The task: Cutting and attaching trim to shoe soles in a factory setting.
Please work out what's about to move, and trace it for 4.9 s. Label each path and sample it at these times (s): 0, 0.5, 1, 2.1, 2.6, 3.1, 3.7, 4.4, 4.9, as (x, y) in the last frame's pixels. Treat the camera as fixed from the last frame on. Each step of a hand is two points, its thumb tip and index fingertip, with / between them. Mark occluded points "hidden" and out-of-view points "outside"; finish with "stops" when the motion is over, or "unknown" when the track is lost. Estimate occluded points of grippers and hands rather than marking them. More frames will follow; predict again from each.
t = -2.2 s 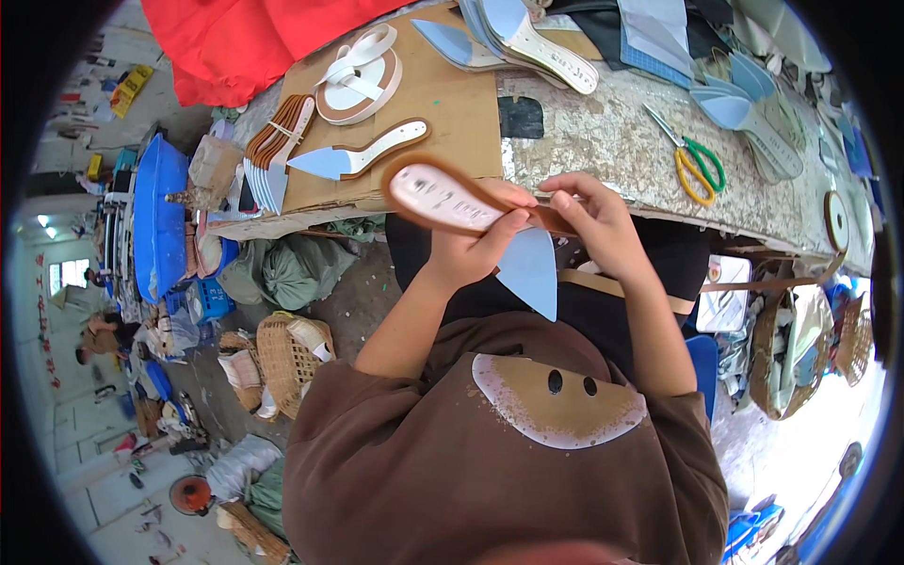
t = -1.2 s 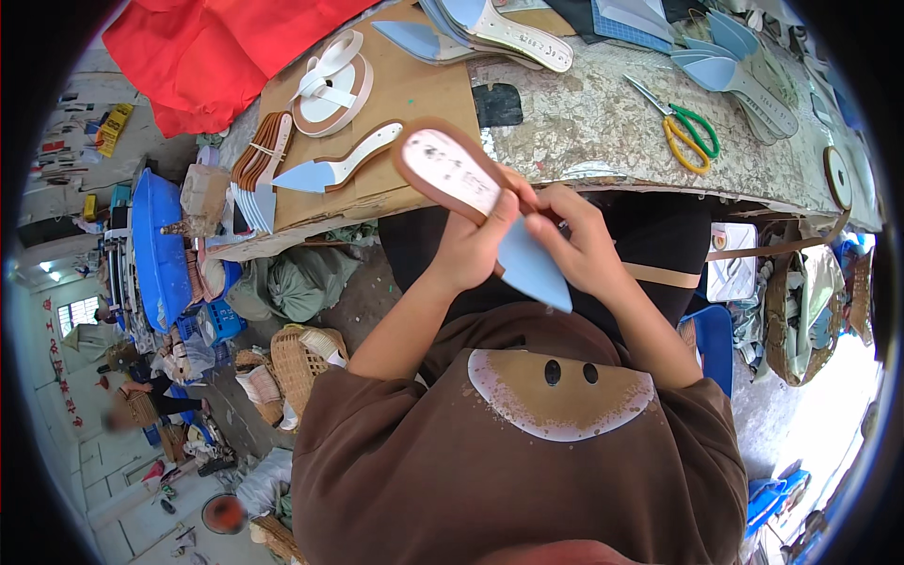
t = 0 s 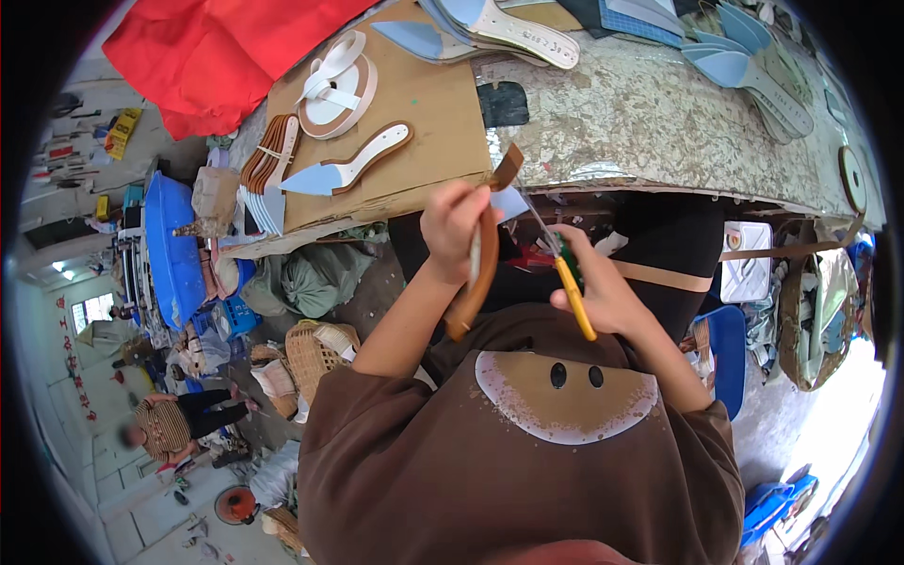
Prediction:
white sole with blue toe: (484, 254) (477, 260) (503, 220) (362, 180) stops
green and yellow scissors: (562, 268) (594, 260) (697, 118) stops
long brown trim strip: (661, 277) (661, 277) (661, 277) (661, 277) (661, 277) (650, 266) (619, 249) (550, 208) (671, 265)
white sole with blue toe: hidden hidden hidden hidden (692, 57) (530, 115) stops
thick stack of blue-toed soles: (506, 28) (506, 28) (506, 28) (549, 42) (496, 11) (478, 17) stops
left hand: (496, 202)/(488, 191) (511, 225)/(507, 209) (511, 205)/(515, 191) (542, 52)/(522, 12) (499, 24)/(483, 6) (606, 276)/(612, 248) (564, 254)/(554, 246) (458, 231)/(445, 219) (366, 256)/(358, 254)
right hand: (546, 303)/(557, 227) (580, 276)/(583, 246) (532, 229)/(548, 231) (578, 88)/(588, 77) (707, 117)/(686, 90) (578, 154)/(574, 130) (640, 257)/(642, 236) (663, 218)/(664, 203) (766, 251)/(769, 251)

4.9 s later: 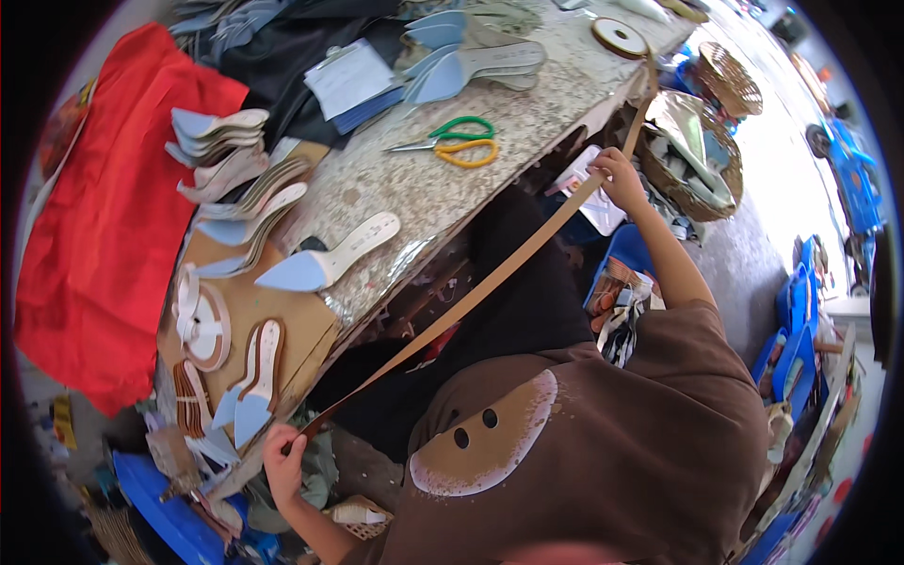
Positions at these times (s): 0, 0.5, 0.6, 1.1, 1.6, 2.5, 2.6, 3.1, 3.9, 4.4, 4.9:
green and yellow scissors: (452, 143) (452, 143) (452, 143) (452, 143) (448, 139) (423, 325) (427, 329) (448, 327) (462, 282) (424, 151) (424, 151)
long brown trim strip: (480, 290) (449, 323) (436, 326) (375, 301) (427, 335) (401, 349) (401, 350) (400, 337) (425, 336) (437, 331) (479, 299)
left hand: (305, 440)/(299, 442) (313, 449)/(313, 449) (333, 422)/(336, 422) (348, 318)/(364, 318) (343, 331)/(356, 327) (361, 338)/(376, 343) (370, 342)/(383, 347) (386, 342)/(401, 349) (399, 350)/(409, 352) (364, 270)/(361, 279) (321, 266)/(310, 260)
right hand: (590, 172)/(593, 169) (596, 225)/(593, 204) (534, 238)/(524, 217) (377, 311)/(390, 327) (485, 144)/(464, 126) (430, 356)/(413, 317) (438, 361)/(415, 318) (456, 353)/(435, 327) (459, 302)/(439, 270) (394, 277)/(384, 280) (391, 240)/(388, 243)

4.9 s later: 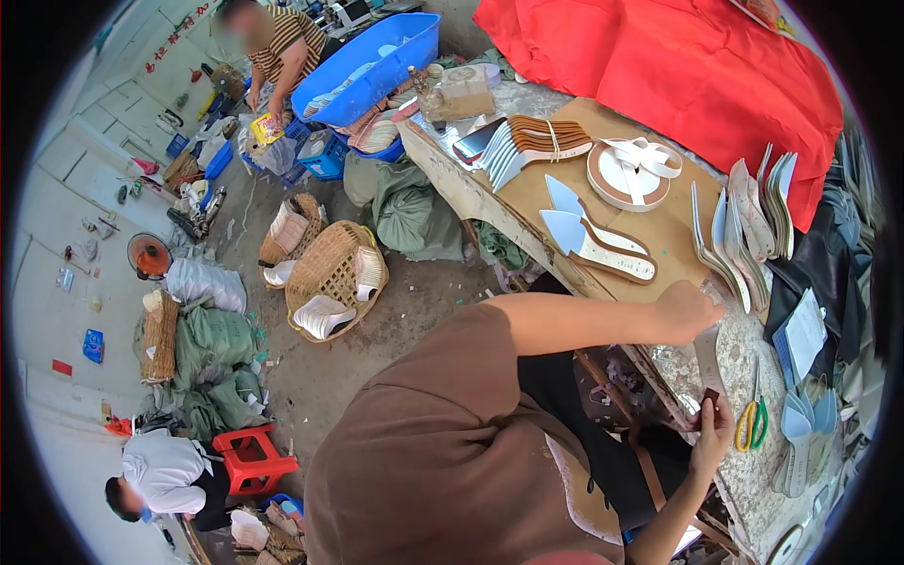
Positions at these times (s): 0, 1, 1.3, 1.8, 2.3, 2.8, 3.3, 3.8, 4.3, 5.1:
long brown trim strip: (646, 466) (648, 426) (648, 423) (651, 420) (651, 422) (648, 421) (646, 426) (652, 436) (664, 465) (699, 489)
white sole with blue toe: (705, 346) (701, 358) (699, 356) (698, 358) (698, 360) (692, 349) (692, 351) (690, 359) (684, 369) (677, 396)
left hand: (692, 329)/(698, 318) (689, 331)/(707, 314) (691, 334)/(698, 326) (692, 336)/(690, 333) (694, 336)/(690, 331) (701, 334)/(701, 334) (699, 340)/(704, 342) (691, 364)/(695, 366) (688, 409)/(688, 389) (699, 369)/(704, 366)
right hand: (709, 400)/(705, 394) (708, 337)/(705, 326) (701, 337)/(704, 326) (701, 347)/(701, 348) (703, 347)/(703, 348) (706, 353)/(710, 351) (706, 372)/(708, 365) (703, 398)/(715, 386) (714, 413)/(718, 433) (700, 386)/(701, 391)

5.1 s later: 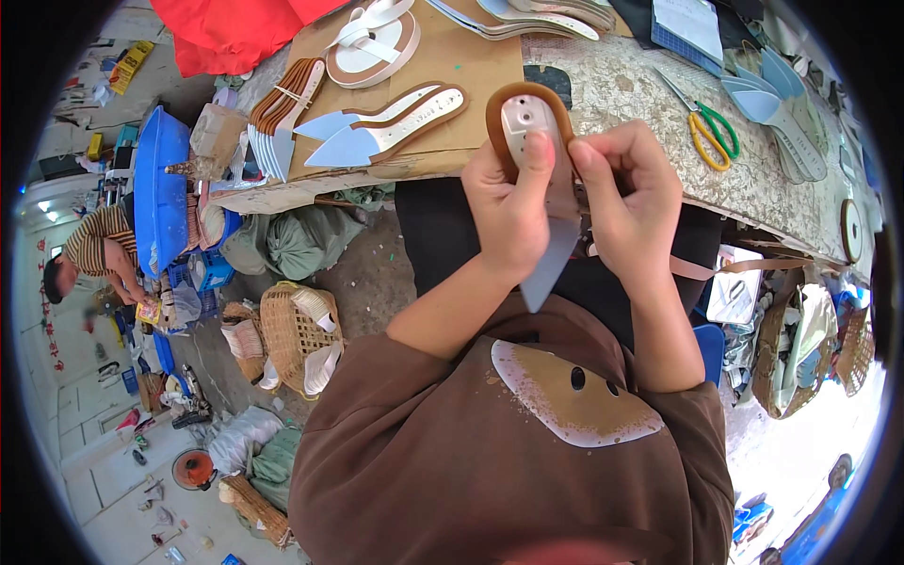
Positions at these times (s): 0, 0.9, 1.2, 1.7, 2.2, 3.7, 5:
long brown trim strip: (689, 268) (710, 266) (704, 260) (646, 200) (706, 225) (638, 175) (704, 238)
white sole with blue toe: (548, 191) (582, 187) (532, 207) (542, 175) (559, 171) (474, 102) (553, 196)
left hand: (542, 139)/(558, 128) (607, 169)/(602, 156) (571, 181)/(566, 160) (569, 157)/(559, 144) (575, 148)/(559, 133) (503, 70)/(499, 73) (577, 216)/(567, 221)
right hand: (576, 152)/(585, 155) (610, 181)/(615, 177) (616, 186)/(590, 175) (607, 221)/(626, 176) (597, 209)/(626, 215) (668, 235)/(674, 231) (602, 208)/(591, 211)

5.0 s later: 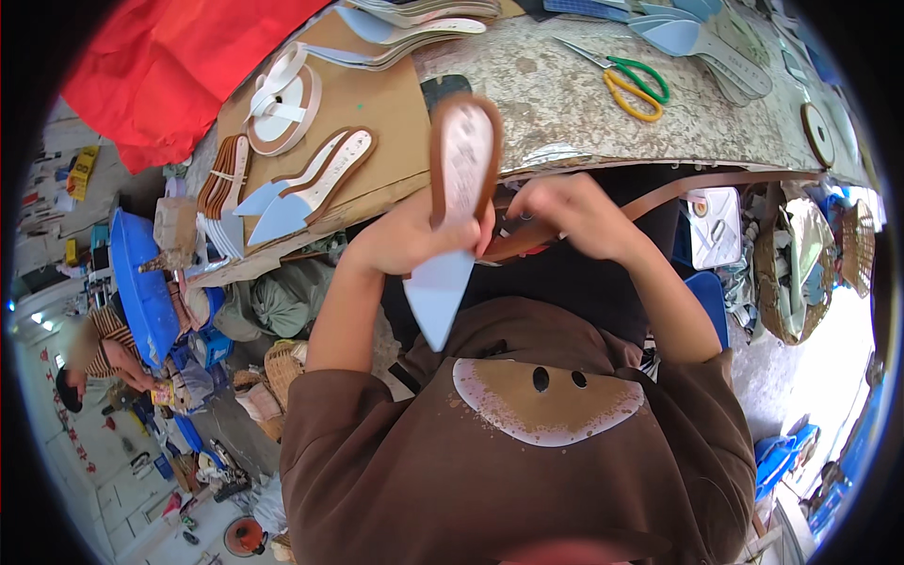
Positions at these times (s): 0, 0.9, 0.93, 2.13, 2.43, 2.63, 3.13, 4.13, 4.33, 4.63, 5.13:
green and yellow scissors: (624, 81) (545, 256) (544, 255) (624, 65) stops
long brown trim strip: (650, 201) (616, 186) (618, 188) (607, 181) stops
white sole with blue toe: (455, 219) (470, 253) (484, 261) (418, 234) (287, 195) (295, 200) stops
thick stack of blue-toed soles: (417, 17) (417, 17) (417, 17) (417, 17) (417, 17) (417, 7) (436, 21) (477, 6) outside (503, 52) (489, 155)
thin stack of blue-toed soles: (379, 59) (379, 59) (379, 59) (379, 59) (379, 59) (379, 59) (364, 58) (410, 13) stops
left hand: (483, 232)/(487, 233) (512, 212)/(488, 177) (516, 219)/(498, 188) (373, 202)/(426, 192) (363, 138)/(337, 134) (385, 141)/(355, 123) (395, 48)/(346, 52) (391, 21)/(353, 2) (379, 20)/(316, 13) (503, 17)/outside (507, 133)/(502, 82)
right hand: (524, 207)/(517, 211) (532, 294)/(538, 232) (531, 291)/(539, 230) (472, 234)/(475, 231) (478, 84)/(497, 84) (440, 4)/outside (462, 42)/(471, 14) (504, 33)/(509, 10) (539, 32)/(545, 9) (523, 85)/(517, 43) (497, 198)/(496, 168)

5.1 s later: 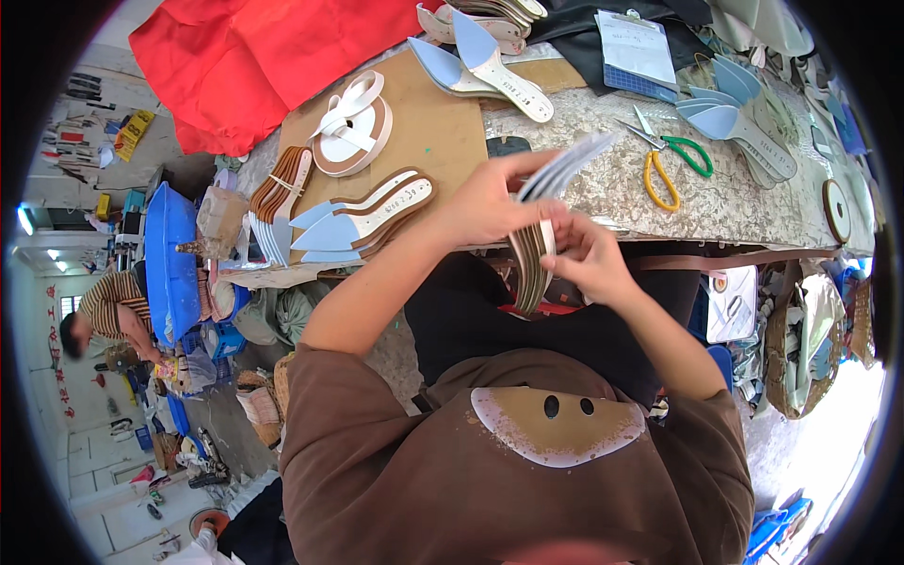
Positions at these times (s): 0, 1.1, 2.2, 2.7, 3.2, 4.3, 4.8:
thick stack of blue-toed soles: (540, 219) (564, 225) (459, 203) (488, 219) (539, 252) (478, 225) (504, 259)
white sole with blue toe: hidden hidden (670, 234) (555, 97) stops
left hand: (563, 206)/(564, 156) (572, 201)/(567, 176) (418, 154)/(460, 144) (453, 166)/(482, 151) (528, 196)/(547, 194) (452, 173)/(491, 161) (502, 206)/(525, 190)
right hand: (543, 259)/(545, 232) (585, 172)/(606, 147) (750, 168)/(731, 194) (480, 117)/(492, 105) (613, 127)/(582, 170) (483, 136)/(485, 109) (681, 147)/(665, 183)

